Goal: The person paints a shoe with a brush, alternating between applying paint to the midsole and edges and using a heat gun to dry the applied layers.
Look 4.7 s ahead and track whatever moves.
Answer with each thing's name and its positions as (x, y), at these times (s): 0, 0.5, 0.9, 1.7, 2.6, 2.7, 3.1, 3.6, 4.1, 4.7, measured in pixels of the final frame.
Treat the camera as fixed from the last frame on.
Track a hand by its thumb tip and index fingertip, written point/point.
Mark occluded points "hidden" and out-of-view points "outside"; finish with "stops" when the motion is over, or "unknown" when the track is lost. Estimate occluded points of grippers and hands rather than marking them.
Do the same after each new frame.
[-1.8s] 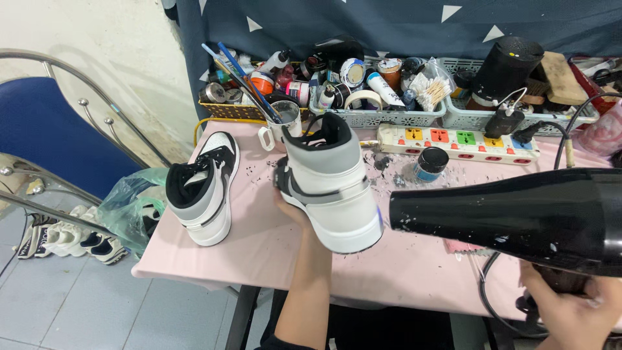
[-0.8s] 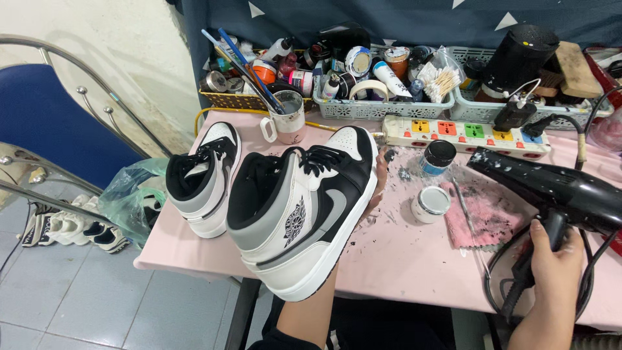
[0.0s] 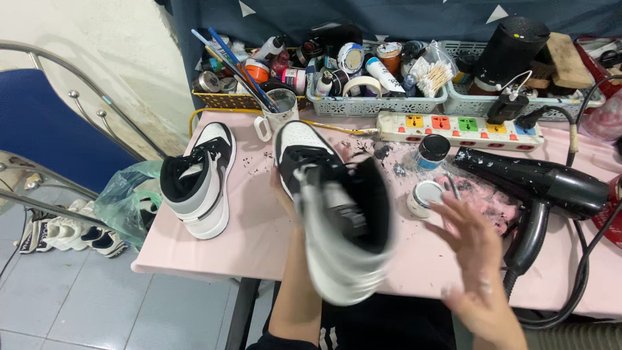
black, white and grey high-top sneaker: (332, 209) (371, 190) (376, 191) (372, 193) (351, 191) (352, 187) (349, 184) (345, 187) (361, 192) (378, 200)
left hand: (279, 167)/(313, 145) (311, 172)/(308, 151) (337, 187)/(314, 156) (332, 194)/(301, 158) (252, 226)/(290, 182) (244, 225)/(281, 181) (258, 216)/(291, 183) (248, 245)/(284, 186) (259, 247)/(306, 196) (273, 267)/(314, 219)
right hand: (441, 284)/(467, 205) (437, 209)/(462, 182) (444, 209)/(465, 184) (446, 197)/(464, 174) (418, 217)/(437, 186) (413, 218)/(425, 187) (396, 198)/(401, 174) (392, 187)/(415, 155) (403, 194)/(443, 162) (428, 184)/(463, 172)

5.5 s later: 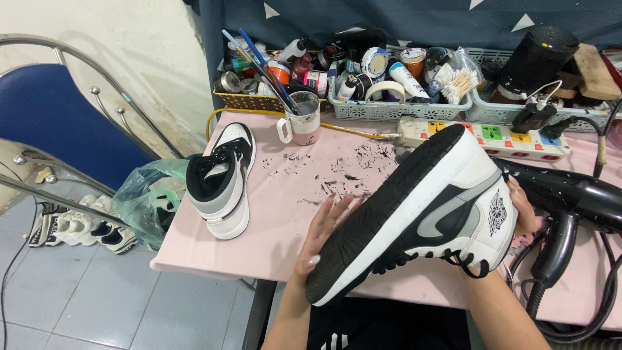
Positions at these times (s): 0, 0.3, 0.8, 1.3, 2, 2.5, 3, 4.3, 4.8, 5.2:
black, white and grey high-top sneaker: (423, 214) (421, 227) (419, 225) (415, 240) (376, 147) (383, 134) (382, 138) (384, 145) (384, 137) (389, 113)
thin paint-stained silver paintbrush: hidden hidden hidden hidden (487, 210) (481, 221) (517, 193) (513, 182) (541, 189) (513, 187)
left hand: (313, 262)/(334, 200) (338, 240)/(360, 222) (343, 241)/(364, 220) (342, 261)/(362, 245) (334, 174)/(364, 178) (342, 148)/(385, 157) (342, 142)/(392, 144) (346, 151)/(390, 161) (349, 139)/(394, 148) (354, 110)/(395, 120)
right hand: (477, 201)/(510, 203) (485, 213)/(515, 215) (491, 216)/(516, 210) (494, 217)/(509, 199) (505, 204)/(515, 199) (482, 226)/(490, 225) (526, 210)/(520, 195) (493, 172)/(497, 183) (554, 173)/(546, 194) (487, 186)/(493, 188)

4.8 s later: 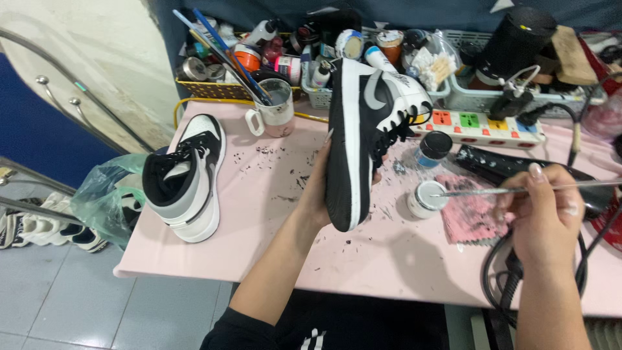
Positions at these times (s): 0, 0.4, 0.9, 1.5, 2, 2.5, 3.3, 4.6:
black, white and grey high-top sneaker: (364, 134) (369, 107) (378, 94) (380, 82) (376, 84) (383, 87) (388, 90) (388, 91)
thin paint-stained silver paintbrush: (525, 190) (497, 185) (463, 177) (514, 152) (471, 148) (441, 175) (435, 187) (434, 189)
left hand: (326, 137)/(375, 145) (332, 105)/(376, 115) (340, 89)/(386, 104) (342, 74)/(382, 93) (341, 82)/(373, 97) (347, 87)/(371, 91) (352, 90)/(375, 92) (354, 89)/(379, 95)
right hand: (538, 172)/(530, 194) (470, 184)/(476, 186) (438, 188)/(448, 191) (553, 155)/(533, 163) (511, 151)/(498, 149) (472, 184)/(475, 183) (482, 186)/(456, 192) (477, 190)/(455, 191)

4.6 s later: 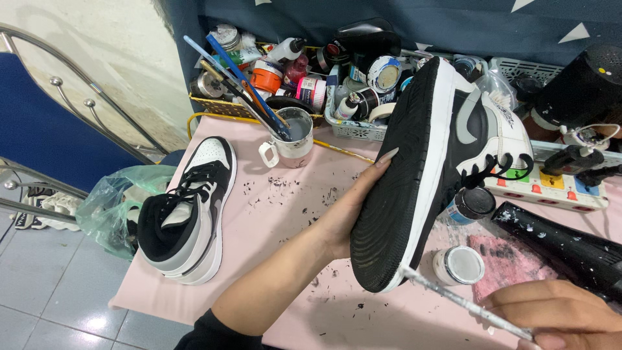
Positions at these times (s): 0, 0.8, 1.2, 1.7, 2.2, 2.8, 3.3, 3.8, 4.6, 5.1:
black, white and grey high-top sneaker: (430, 165) (431, 167) (431, 167) (430, 169) (413, 171) (401, 187) (386, 221) (369, 246) (379, 256) (369, 261)
thin paint-stained silver paintbrush: (481, 312) (478, 316) (480, 316) (482, 313) (571, 251) (605, 253) outside outside outside outside
left hand: (385, 161)/(416, 163) (386, 161)/(417, 165) (386, 160)/(417, 165) (384, 163)/(414, 162) (371, 151)/(423, 179) (353, 165)/(412, 180) (333, 200)/(407, 214) (318, 240)/(400, 241) (307, 271)/(393, 265) (311, 265)/(407, 273)
right hand: (543, 327)/(508, 315) (536, 327)/(507, 319) (537, 330)/(511, 322) (541, 340)/(536, 326) outside/(583, 280) outside/(608, 294) outside outside outside (551, 329)/(553, 311)

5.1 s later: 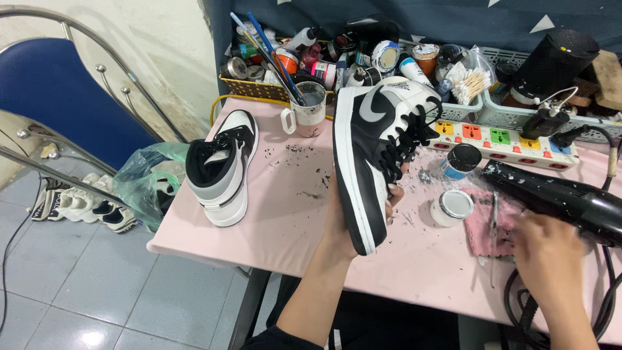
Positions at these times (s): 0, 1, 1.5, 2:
black, white and grey high-top sneaker: (377, 156) (372, 158) (363, 157) (362, 156)
left hand: (333, 162)/(405, 163) (343, 165)/(385, 162) (338, 168)/(375, 165) (336, 166)/(375, 166)
right hand: (522, 239)/(522, 224) (582, 274)/(574, 274) unknown

